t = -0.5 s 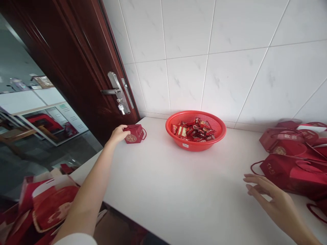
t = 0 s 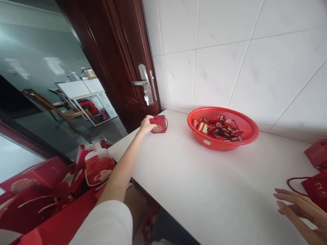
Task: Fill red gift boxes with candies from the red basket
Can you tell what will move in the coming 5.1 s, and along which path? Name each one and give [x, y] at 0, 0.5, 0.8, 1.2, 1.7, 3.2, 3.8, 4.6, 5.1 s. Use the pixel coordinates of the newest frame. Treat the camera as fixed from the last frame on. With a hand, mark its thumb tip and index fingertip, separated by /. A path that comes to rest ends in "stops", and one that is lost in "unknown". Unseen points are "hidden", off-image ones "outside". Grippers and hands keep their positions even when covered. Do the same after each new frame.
red gift box with gold emblem and cord handles: [158, 125] [158, 127] [169, 127] [197, 155] [233, 175] [234, 176] [232, 177] [231, 174] [228, 170]
left hand: [157, 125]/[156, 119] [156, 123]/[155, 122] [163, 128]/[158, 129] [181, 154]/[181, 158] [222, 186]/[225, 194] [231, 189]/[248, 160] [214, 175]/[210, 162] [218, 146]/[222, 142] [216, 122]/[220, 123]

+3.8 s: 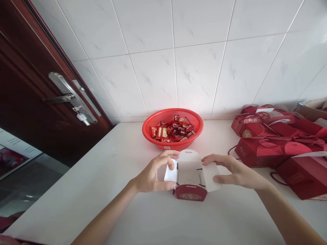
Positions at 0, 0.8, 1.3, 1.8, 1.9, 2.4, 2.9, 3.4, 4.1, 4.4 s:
red gift box with gold emblem and cord handles: [191, 180] [188, 178] [188, 172] [187, 167] [187, 168] [187, 169] [188, 176] stops
dark red candy packet with cream label: hidden hidden hidden hidden hidden [176, 123] [208, 134] [209, 146] [206, 149] [206, 150]
left hand: [177, 186]/[171, 173] [172, 155]/[176, 148] [172, 125]/[175, 125] [173, 125]/[175, 127] [174, 126]/[175, 127] [176, 122]/[175, 125] [204, 132]/[206, 129] [196, 129]/[198, 129] [183, 135]/[186, 128] [181, 135]/[183, 133]
right hand: [211, 177]/[202, 166] [211, 154]/[201, 155] unknown

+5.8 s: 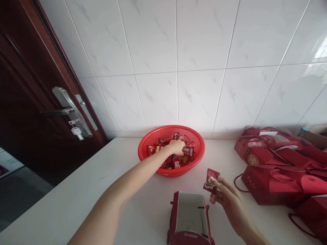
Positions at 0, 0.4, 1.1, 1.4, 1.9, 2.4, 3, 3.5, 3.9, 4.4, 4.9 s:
dark red candy packet with cream label: [212, 180] [212, 181] [212, 181] [212, 180] [212, 181] [218, 178] [205, 159] [210, 160] stops
long red candy with checkered end: [187, 149] [182, 142] [181, 147] [182, 147] [182, 148] [196, 148] [196, 152] [202, 157] [201, 157] stops
left hand: [181, 156]/[182, 153] [176, 146]/[180, 141] [176, 149]/[181, 143] [178, 148]/[180, 148] [183, 142]/[176, 146] [199, 139]/[183, 139] [195, 143]/[188, 153] [178, 161]/[181, 158] [172, 154]/[178, 156] [165, 149]/[173, 146] [162, 166]/[167, 160]
right hand: [215, 181]/[213, 184] [215, 181]/[214, 186] [215, 181]/[216, 186] [215, 181]/[215, 184] [214, 181]/[215, 184] [218, 175]/[215, 180] [204, 158]/[203, 160] [208, 155]/[205, 160] [208, 156]/[210, 161] [209, 154]/[206, 154] [208, 155]/[205, 156]

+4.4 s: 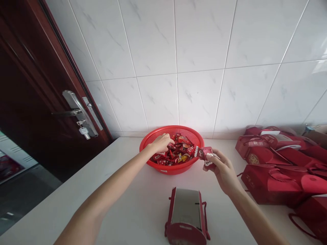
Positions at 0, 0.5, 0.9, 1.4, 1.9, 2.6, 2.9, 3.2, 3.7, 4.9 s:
dark red candy packet with cream label: [207, 157] [206, 157] [204, 159] [202, 160] [202, 160] [197, 147] hidden hidden hidden hidden
long red candy with checkered end: [199, 152] [198, 153] [195, 155] [194, 154] [192, 149] [188, 140] [183, 137] [181, 138] [187, 137] [185, 137]
red candy packet with white dots: hidden [162, 158] [173, 150] [175, 145] [189, 151] [190, 148] [188, 144] [188, 144] [191, 147] [191, 148]
left hand: [165, 148]/[174, 145] [163, 164]/[167, 158] [169, 150]/[169, 150] [173, 146]/[171, 146] [181, 152]/[181, 154] [181, 152]/[183, 155] [180, 147]/[179, 140] [184, 150]/[183, 145] [158, 150]/[162, 151] [158, 153]/[165, 150]
right hand: [206, 153]/[204, 152] [205, 153]/[203, 154] [202, 155]/[200, 156] [200, 157]/[200, 158] [198, 155]/[195, 154] [187, 147]/[189, 143] [183, 145]/[185, 139] [181, 142]/[183, 140] [188, 139]/[189, 138] [188, 139]/[189, 139]

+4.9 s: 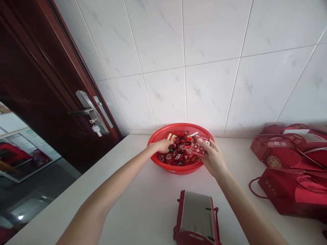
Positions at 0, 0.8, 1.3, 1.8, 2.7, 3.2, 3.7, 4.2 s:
left hand: [165, 151]/[173, 148] [172, 154]/[174, 153] [183, 158]/[189, 153] [178, 156]/[183, 157] [172, 154]/[179, 156] [170, 158]/[178, 158] [172, 160]/[175, 158] [174, 156]/[175, 155]

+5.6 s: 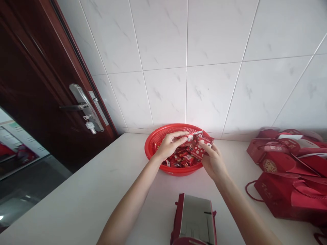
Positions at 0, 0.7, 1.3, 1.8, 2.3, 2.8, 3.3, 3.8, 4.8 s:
red gift box with gold emblem and cord handles: [195, 220] [195, 220] [195, 220] [196, 227] [188, 195] [191, 206] stops
dark red candy packet with cream label: hidden hidden [221, 142] [230, 162] [222, 159] [195, 176] [208, 167] [207, 189] [200, 173]
long red candy with checkered end: [198, 134] [200, 133] [204, 138] [206, 158] [202, 158] [194, 162] [186, 167] hidden hidden
red candy packet with white dots: [200, 149] [205, 147] [214, 157] [223, 172] [219, 169] [195, 185] [206, 181] [200, 188] [188, 185]
red candy packet with round white emblem: [190, 138] [193, 142] [199, 152] [205, 185] [202, 179] [183, 197] hidden hidden hidden
left hand: [188, 138]/[190, 133] [189, 146]/[192, 137] [197, 160]/[195, 149] [191, 212]/[190, 218] [182, 186]/[188, 179] [176, 199]/[180, 191] [175, 202]/[191, 183] [175, 203]/[192, 179] [176, 205]/[181, 190]
right hand: [199, 140]/[199, 137] [200, 140]/[201, 136] [202, 151]/[210, 144] [207, 177]/[210, 161] [205, 173]/[207, 158] [194, 188]/[182, 173] [193, 180]/[196, 170] [201, 202]/[197, 199] [189, 172]/[192, 170]

